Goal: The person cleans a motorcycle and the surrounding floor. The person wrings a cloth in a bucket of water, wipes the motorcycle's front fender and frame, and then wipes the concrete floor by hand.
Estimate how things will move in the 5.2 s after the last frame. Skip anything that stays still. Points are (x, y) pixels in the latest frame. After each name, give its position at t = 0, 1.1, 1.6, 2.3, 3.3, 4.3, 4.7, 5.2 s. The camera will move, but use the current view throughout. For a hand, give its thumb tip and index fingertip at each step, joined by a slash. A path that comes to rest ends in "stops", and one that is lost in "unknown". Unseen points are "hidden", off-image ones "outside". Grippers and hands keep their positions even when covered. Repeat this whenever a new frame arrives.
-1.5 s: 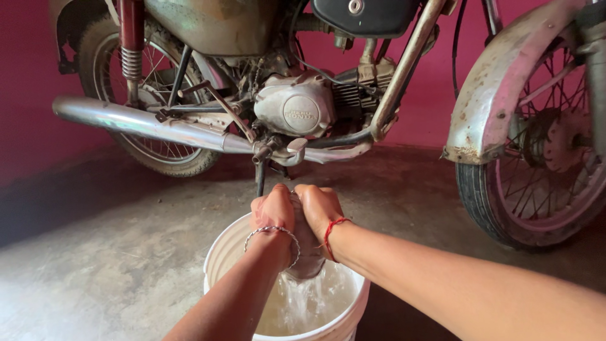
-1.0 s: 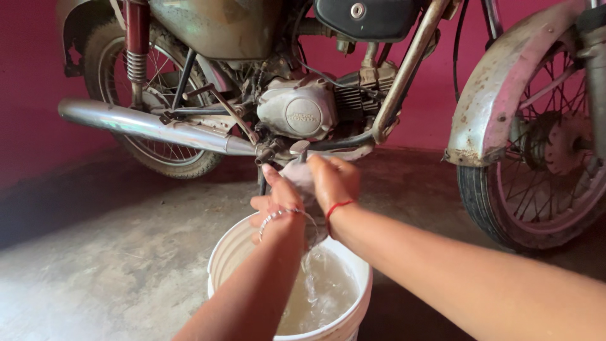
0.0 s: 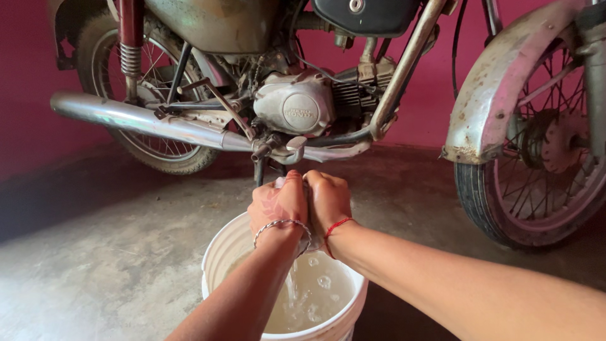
pale pinkish-grey cloth: (303, 208) (305, 198) (298, 190) (296, 200) (401, 180) (433, 273) stops
white plastic bucket: (286, 287) (286, 287) (286, 287) (286, 287) (286, 287) (279, 252) (280, 248) (250, 231)
left hand: (295, 173)/(287, 187) (289, 156)/(271, 175) (279, 159)/(282, 182) (271, 150)/(273, 169) (375, 167)/(348, 150) (285, 229)/(289, 193) (268, 221)/(283, 201) (258, 208)/(270, 197)
right hand: (311, 179)/(306, 193) (302, 154)/(312, 193) (297, 154)/(286, 171) (292, 147)/(274, 167) (443, 164)/(435, 142) (336, 245)/(348, 223) (344, 232)/(346, 227) (327, 227)/(329, 228)

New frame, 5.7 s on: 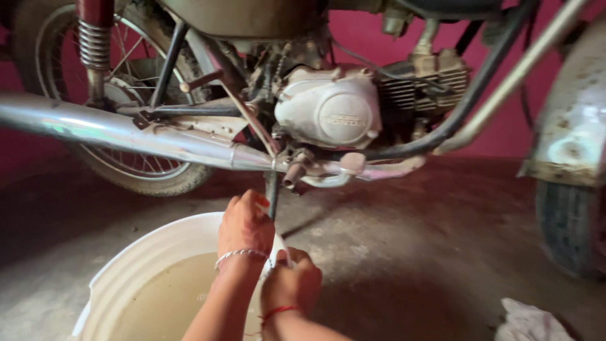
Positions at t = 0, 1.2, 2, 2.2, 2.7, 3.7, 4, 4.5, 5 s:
pale pinkish-grey cloth: (530, 324) (530, 324) (530, 324) (530, 324) (530, 324) (472, 276) (440, 288) (427, 281) (429, 270)
white plastic bucket: (180, 289) (91, 289) outside stops
left hand: (257, 217)/(262, 204) (209, 219)/(210, 206) (436, 277)/(447, 278) (451, 293)/(459, 291) (459, 313)/(467, 313) (425, 222)/(400, 194) (411, 232)/(384, 203) (369, 206)/(359, 195) (351, 189)/(359, 191)
right hand: (282, 252)/(283, 253) (210, 222)/(206, 221) outside/(486, 327) outside/(489, 328) outside (537, 231)/(501, 227) (500, 229)/(484, 218) (509, 221)/(500, 214) (555, 280)/(484, 221)

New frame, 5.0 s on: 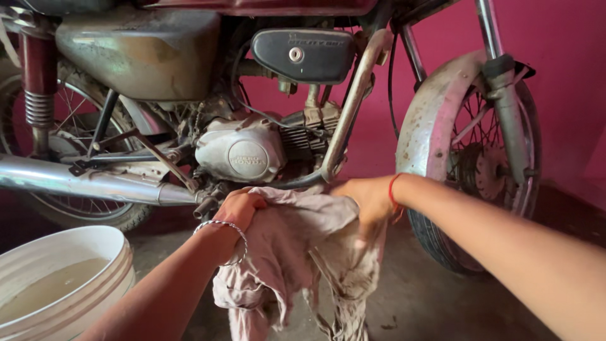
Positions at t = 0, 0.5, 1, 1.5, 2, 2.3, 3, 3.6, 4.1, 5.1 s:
pale pinkish-grey cloth: (298, 251) (322, 247) (294, 250) (311, 258) (316, 259) (323, 274) (336, 252) (343, 308) (341, 290) (360, 272)
left hand: (258, 201)/(266, 203) (285, 188)/(293, 219) (284, 187)/(284, 208) (280, 192)/(258, 183) (285, 185)/(282, 214) (292, 210)/(283, 237) (320, 217)/(303, 222) (322, 243)/(300, 229) (317, 284)/(306, 272) (325, 302)/(316, 276)
right hand: (357, 246)/(327, 215) (310, 170)/(310, 182) (329, 169)/(315, 164) (329, 151)/(315, 160) (325, 165)/(316, 149) (321, 196)/(312, 181) (367, 243)/(370, 226) (361, 255)/(365, 236) (315, 336)/(325, 285) (363, 299)/(351, 272)

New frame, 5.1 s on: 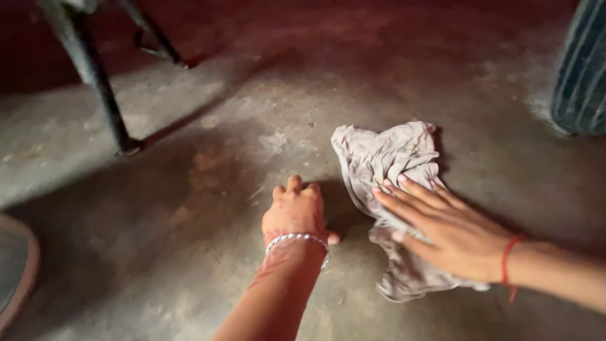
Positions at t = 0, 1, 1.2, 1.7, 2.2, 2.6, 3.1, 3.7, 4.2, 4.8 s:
pale pinkish-grey cloth: (402, 194) (433, 147) (465, 137) (364, 200) (506, 141) (355, 138) (450, 118) (314, 132) (478, 145) (288, 183)
left hand: (333, 244)/(315, 199) (328, 236)/(307, 190) (328, 241)/(308, 197) (319, 241)/(303, 199) (329, 238)/(310, 202) (328, 246)/(308, 206) (326, 226)/(320, 188) (328, 241)/(300, 193) (296, 225)/(267, 210) (248, 203)/(214, 197)
right hand: (401, 238)/(380, 191) (442, 167)/(430, 127) (457, 158)/(466, 132) (366, 226)/(341, 187) (495, 145)/(515, 122) (338, 170)/(321, 137) (446, 126)/(454, 93) (299, 175)/(289, 140) (479, 156)/(482, 121) (255, 233)/(243, 205)

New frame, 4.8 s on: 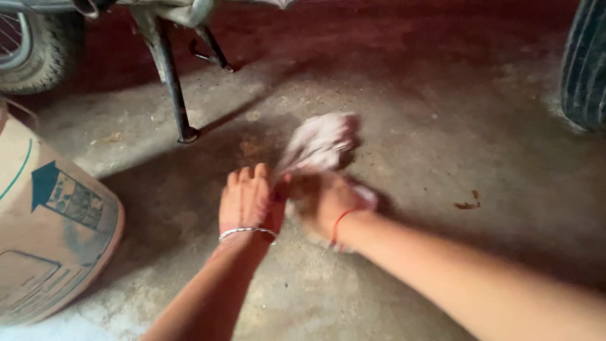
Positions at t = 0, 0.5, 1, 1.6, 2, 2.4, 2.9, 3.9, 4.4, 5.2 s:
pale pinkish-grey cloth: (322, 166) (401, 183) (401, 168) (401, 181) (391, 183) (406, 179) (288, 216) (509, 148) (381, 168) (432, 162)
left hand: (290, 180)/(263, 176) (321, 204)/(320, 192) (328, 189)/(333, 155) (386, 149)/(343, 119) (358, 156)/(333, 154) (374, 166)/(353, 159) (252, 184)/(243, 180) (370, 195)/(346, 173) (305, 188)/(288, 193) (324, 206)/(304, 192)
right hand: (295, 204)/(284, 185) (425, 203)/(390, 170) (399, 197)/(388, 164) (383, 204)/(368, 181) (386, 194)/(373, 165) (373, 185)/(377, 155) (249, 255)/(234, 219) (472, 143)/(520, 124) (338, 172)/(384, 147) (418, 175)/(421, 149)

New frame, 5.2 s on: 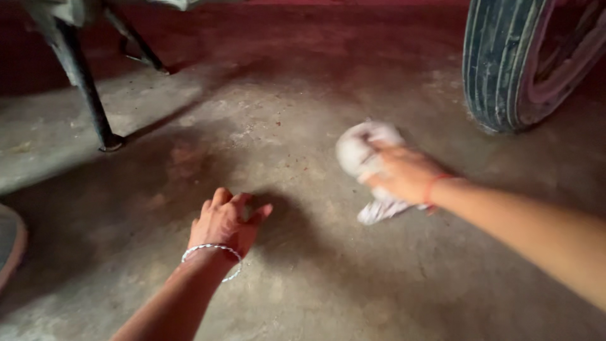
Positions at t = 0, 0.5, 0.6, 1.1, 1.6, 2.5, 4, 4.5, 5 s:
pale pinkish-grey cloth: (377, 166) (428, 133) (398, 124) (243, 135) (352, 90) (345, 98) (272, 213) (418, 172) (224, 253)
left hand: (269, 212)/(251, 197) (276, 224)/(237, 174) (278, 223)/(237, 172) (279, 230)/(240, 179) (282, 220)/(245, 172) (284, 226)/(245, 175) (240, 228)/(227, 203) (285, 233)/(266, 217) (198, 222)/(162, 214)
right hand: (363, 178)/(367, 153) (402, 125)/(428, 113) (373, 122)/(396, 107) (254, 151)/(244, 129) (342, 97)/(351, 86) (332, 105)/(341, 88) (290, 233)/(263, 219) (412, 180)/(416, 153) (195, 266)/(188, 243)

